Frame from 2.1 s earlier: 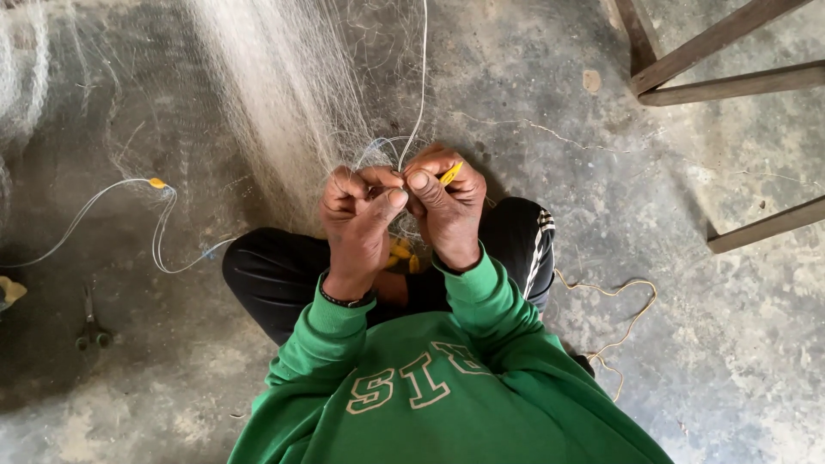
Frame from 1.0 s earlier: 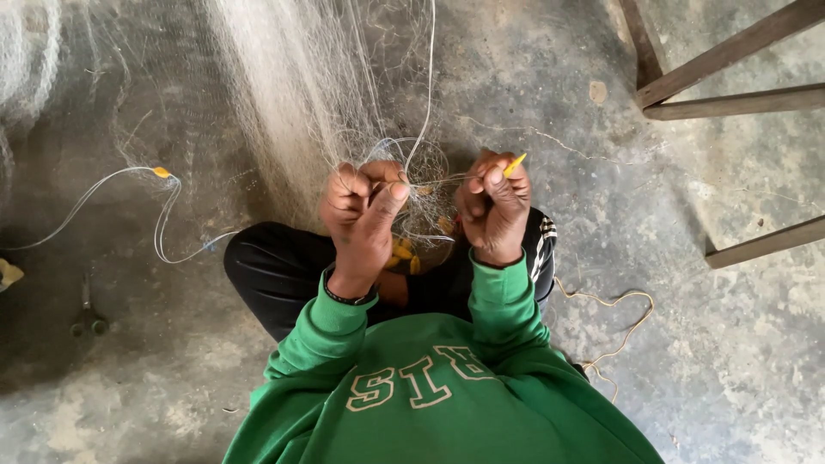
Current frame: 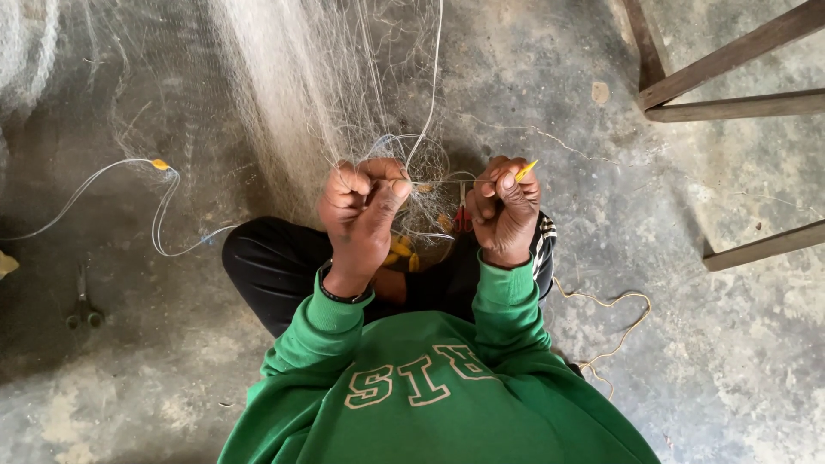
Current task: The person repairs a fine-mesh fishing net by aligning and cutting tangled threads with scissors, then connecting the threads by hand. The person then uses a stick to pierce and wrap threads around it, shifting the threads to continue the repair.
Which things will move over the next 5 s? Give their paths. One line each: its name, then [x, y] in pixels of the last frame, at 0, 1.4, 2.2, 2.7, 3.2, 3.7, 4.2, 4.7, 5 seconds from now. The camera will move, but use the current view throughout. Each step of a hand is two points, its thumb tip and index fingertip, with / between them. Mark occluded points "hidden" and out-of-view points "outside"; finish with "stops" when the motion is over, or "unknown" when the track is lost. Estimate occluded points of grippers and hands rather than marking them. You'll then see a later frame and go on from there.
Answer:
yellow netting needle stick: [522, 174] [552, 168] [541, 173] [483, 179] [397, 188] [489, 154] [416, 178] [474, 183] [616, 215]
left hand: [408, 183]/[374, 200] [403, 180]/[371, 202] [402, 180]/[366, 202] [406, 192]/[371, 214] [409, 193]/[372, 213] [384, 176]/[344, 193] [393, 186]/[350, 196] [408, 185]/[361, 200] [395, 184]/[351, 198]
right hand: [509, 175]/[500, 181] [544, 163]/[533, 169] [566, 154]/[544, 159] [472, 151]/[438, 156] [413, 185]/[397, 170] [495, 157]/[484, 160] [426, 175]/[424, 169] [508, 189]/[485, 179] [635, 217]/[625, 219]

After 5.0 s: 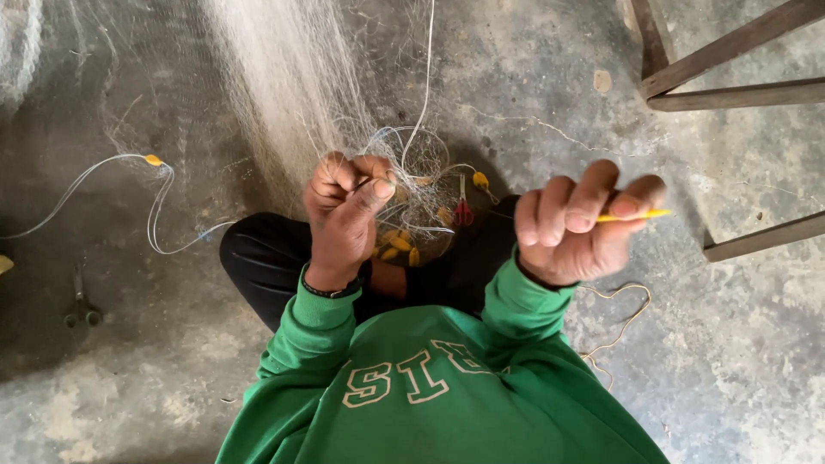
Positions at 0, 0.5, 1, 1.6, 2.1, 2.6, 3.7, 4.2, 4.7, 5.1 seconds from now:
yellow netting needle stick: [619, 217] [504, 206] [410, 188] [478, 162] [430, 181] [411, 186] [511, 170] [471, 227] [511, 180] [512, 159]
left hand: [392, 183]/[347, 198] [404, 189]/[358, 205] [410, 202]/[369, 219] [398, 185]/[358, 200] [388, 186]/[345, 194] [393, 189]/[347, 200] [404, 189]/[359, 204] [397, 185]/[357, 196] [398, 194]/[371, 194] [398, 195]/[374, 195]
right hand: [639, 219]/[629, 221] [507, 215]/[501, 224] [420, 183]/[418, 182] [506, 161]/[494, 149] [439, 183]/[435, 177] [419, 186]/[417, 182] [482, 175]/[483, 158] [448, 258]/[428, 219] [469, 192]/[465, 189] [470, 172]/[464, 172]

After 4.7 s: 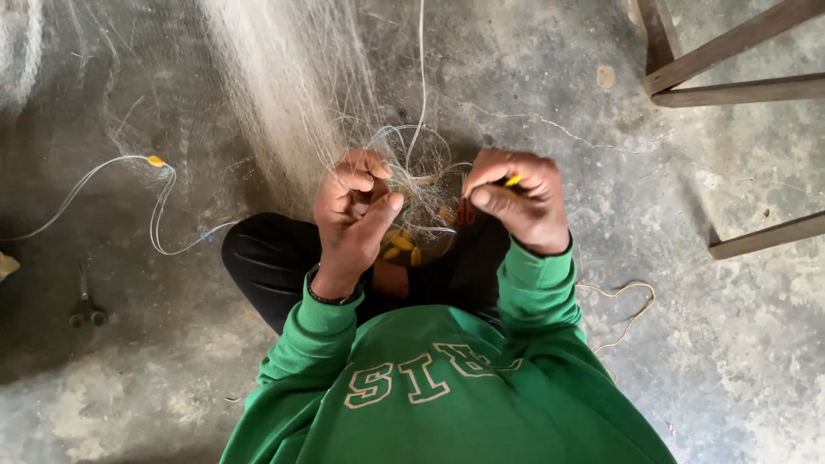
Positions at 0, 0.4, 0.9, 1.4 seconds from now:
yellow netting needle stick: [513, 180] [513, 159] [456, 214] [400, 169]
left hand: [399, 195]/[372, 195] [398, 196]/[375, 196] [393, 179]/[388, 181] [371, 178]/[387, 190]
right hand: [470, 192]/[466, 189] [471, 173]/[465, 172] [476, 216]/[410, 205] [418, 159]/[405, 166]

